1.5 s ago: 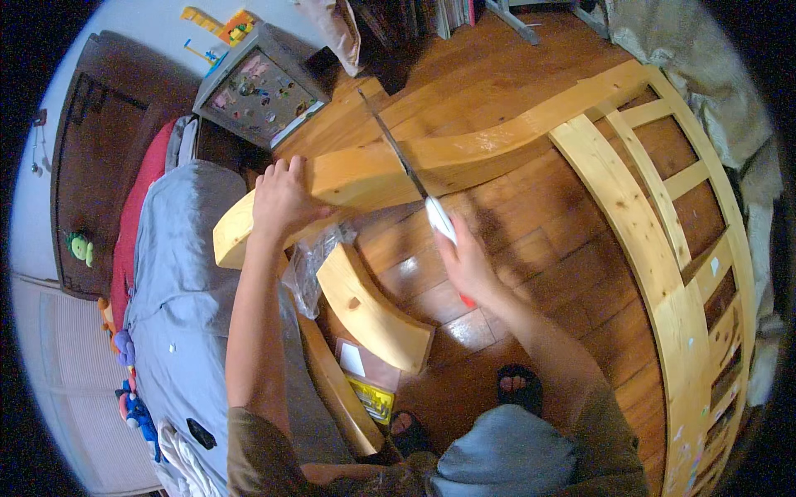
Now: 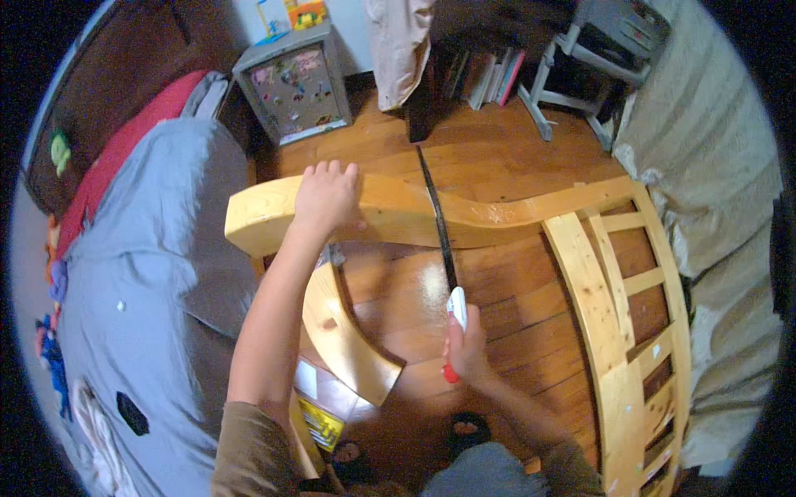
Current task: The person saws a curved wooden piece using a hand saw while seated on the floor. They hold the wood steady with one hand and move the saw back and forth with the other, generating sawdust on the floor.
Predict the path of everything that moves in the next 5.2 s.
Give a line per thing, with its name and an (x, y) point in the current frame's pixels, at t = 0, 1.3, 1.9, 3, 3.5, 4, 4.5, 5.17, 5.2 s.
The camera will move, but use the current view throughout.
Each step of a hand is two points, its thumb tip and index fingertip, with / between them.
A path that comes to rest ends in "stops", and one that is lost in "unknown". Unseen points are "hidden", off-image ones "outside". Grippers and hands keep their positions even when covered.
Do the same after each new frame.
hand saw with white and red handle: (450, 266) (429, 217) (429, 233) (444, 315) (426, 215) (439, 284) (439, 300) (441, 308) (436, 291)
left hand: (355, 194)/(347, 174) (353, 224)/(351, 171) (351, 220)/(348, 174) (352, 224)/(347, 176) (351, 223)/(348, 176) (354, 223)/(348, 178) (353, 220)/(347, 174) (349, 224)/(346, 174) (348, 225)/(346, 175)
right hand: (452, 316)/(454, 316) (432, 244)/(436, 245) (433, 267)/(434, 269) (454, 371)/(455, 357) (432, 248)/(435, 248) (449, 343)/(450, 331) (448, 355)/(446, 349) (452, 364)/(455, 349) (454, 364)/(456, 348)

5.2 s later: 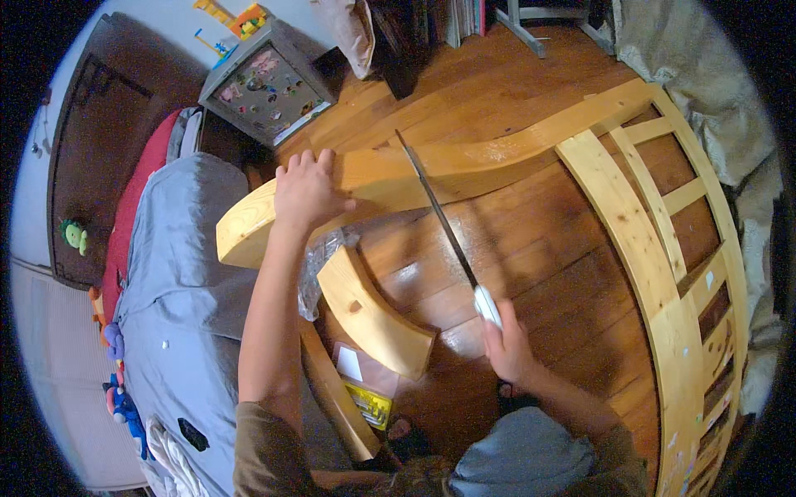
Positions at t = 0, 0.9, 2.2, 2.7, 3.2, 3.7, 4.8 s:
hand saw with white and red handle: (458, 252) (444, 195) (441, 185) (464, 259) (464, 257) (438, 207) (433, 185)
right hand: (488, 329)/(490, 311) (464, 238)/(465, 241) (459, 232)/(460, 227) (485, 316)/(484, 308) (485, 334)/(486, 314) (452, 256)/(456, 249) (446, 229)/(450, 225)

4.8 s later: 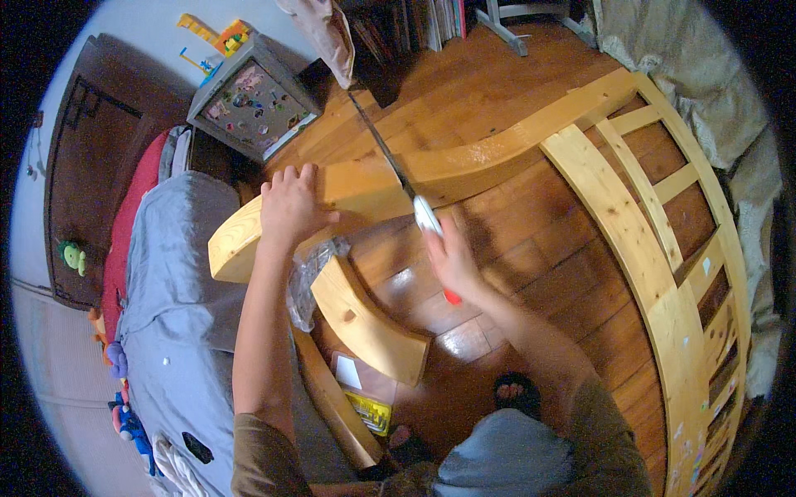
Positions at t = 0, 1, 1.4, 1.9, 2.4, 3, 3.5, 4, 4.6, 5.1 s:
hand saw with white and red handle: (410, 193) (427, 237) (414, 206) (427, 254) (429, 260) (437, 267) (427, 253) (418, 234) (432, 257) (413, 200)
right hand: (426, 236)/(431, 231) (451, 304)/(455, 291) (425, 243)/(432, 242) (452, 316)/(458, 300) (453, 328)/(458, 310) (461, 336)/(465, 318) (456, 329)/(460, 308) (441, 299)/(445, 284) (458, 324)/(462, 301) (425, 249)/(435, 241)

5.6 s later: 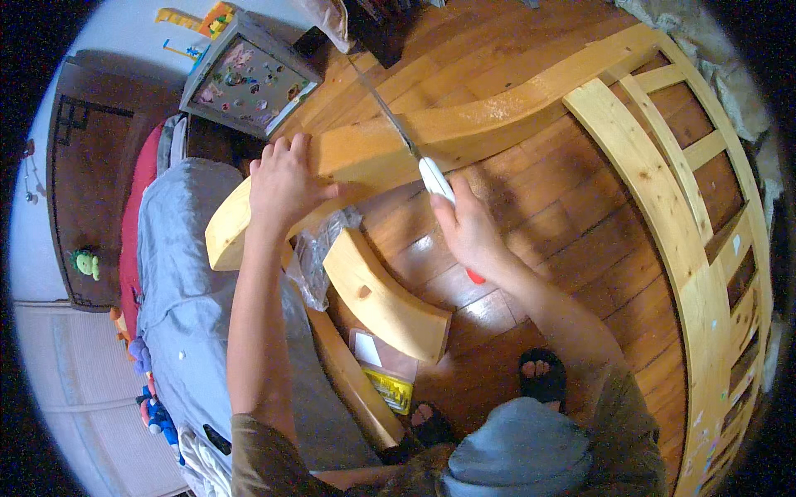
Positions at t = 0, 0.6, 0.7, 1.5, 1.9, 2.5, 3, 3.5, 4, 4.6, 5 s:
hand saw with white and red handle: (417, 157) (441, 179) (439, 159) (477, 231) (448, 182) (435, 166) (446, 183) (470, 226) (486, 246) (459, 243) (428, 188)
right hand: (436, 202)/(446, 196) (458, 222)/(464, 214) (455, 203)/(460, 198) (498, 295)/(502, 286) (473, 233)/(469, 233) (459, 213)/(460, 214) (480, 247)/(479, 245) (499, 290)/(497, 282) (510, 334)/(512, 310) (497, 328)/(501, 303) (448, 236)/(458, 224)

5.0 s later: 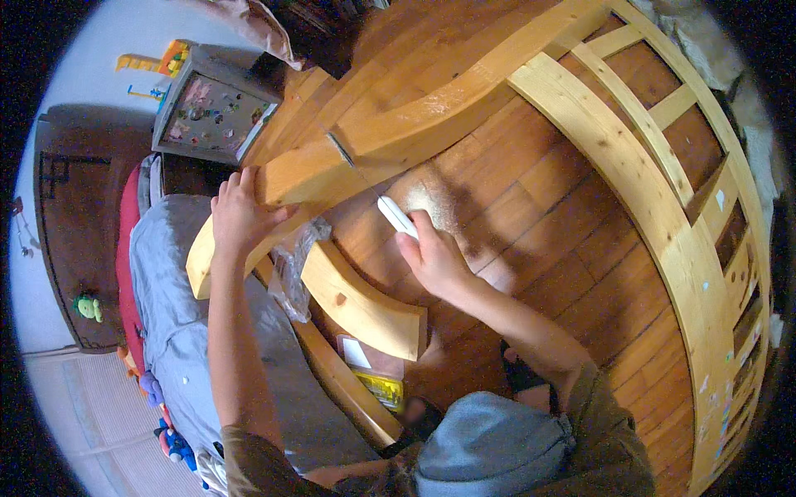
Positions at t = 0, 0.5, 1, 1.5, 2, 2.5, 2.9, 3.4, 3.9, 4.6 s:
hand saw with white and red handle: (376, 194) (370, 192) (382, 205) (400, 232) (427, 243) (422, 237) (370, 177) (362, 164) (389, 199) (371, 172)
right hand: (400, 237)/(411, 223) (392, 233)/(405, 222) (407, 251)/(415, 235) (449, 296)/(449, 268) (469, 312)/(467, 292) (456, 296)/(455, 274) (401, 225)/(404, 212) (392, 200)/(401, 196) (420, 249)/(421, 232) (402, 214)/(403, 205)

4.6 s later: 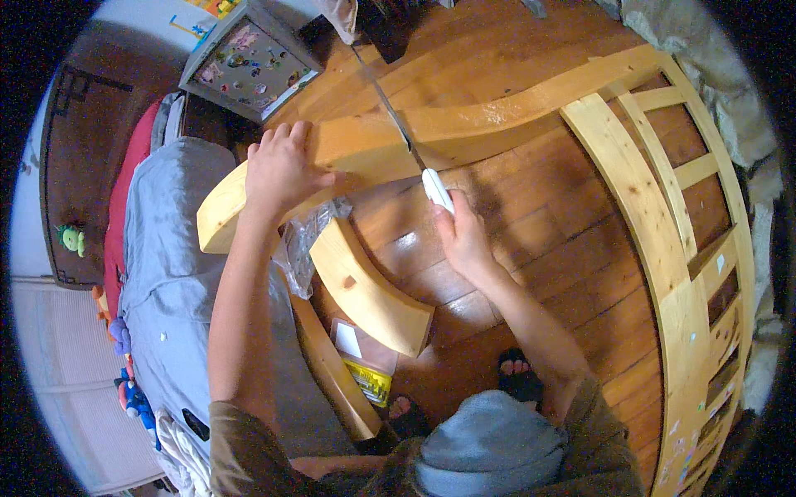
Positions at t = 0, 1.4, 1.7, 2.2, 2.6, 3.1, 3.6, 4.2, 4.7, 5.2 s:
hand saw with white and red handle: (418, 162) (478, 222) (417, 150) (432, 154) (417, 144) (410, 146) (426, 100) (447, 197) (442, 204) (427, 177)
left hand: (325, 175)/(306, 130) (340, 180)/(310, 137) (340, 177)/(310, 137) (344, 172)/(316, 126) (335, 164)/(310, 115) (325, 171)/(304, 124) stops
right hand: (440, 210)/(441, 202) (491, 275)/(485, 276) (454, 204)/(449, 213) (451, 203)/(449, 206) (437, 189)/(437, 192) (423, 195)/(431, 196) (443, 164)/(440, 173) (470, 274)/(470, 269) (469, 280)/(469, 274) (443, 223)/(448, 228)

